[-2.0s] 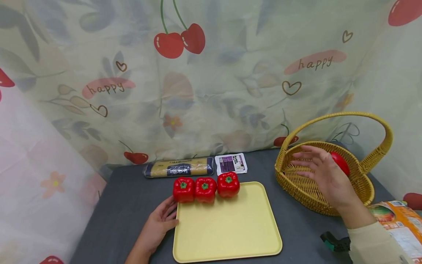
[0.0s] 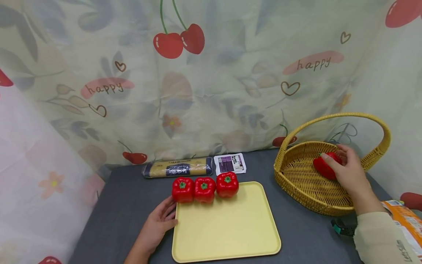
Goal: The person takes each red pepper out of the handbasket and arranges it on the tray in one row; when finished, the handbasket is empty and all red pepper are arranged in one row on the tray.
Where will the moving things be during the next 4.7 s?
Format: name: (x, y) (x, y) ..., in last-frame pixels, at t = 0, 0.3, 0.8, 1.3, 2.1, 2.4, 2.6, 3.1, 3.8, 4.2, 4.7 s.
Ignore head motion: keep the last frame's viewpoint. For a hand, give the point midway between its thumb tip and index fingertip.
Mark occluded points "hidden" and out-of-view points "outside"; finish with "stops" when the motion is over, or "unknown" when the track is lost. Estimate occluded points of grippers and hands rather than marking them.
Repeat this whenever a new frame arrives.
red bell pepper: (328, 165) (324, 165) (316, 167) (315, 161) (311, 155) (306, 155) (301, 157) (278, 168) (257, 180) (253, 181) (249, 181)
right hand: (327, 148) (318, 155) (311, 162) (312, 158) (310, 153) (305, 154) (301, 156) (279, 166) (257, 178) (253, 178) (250, 177)

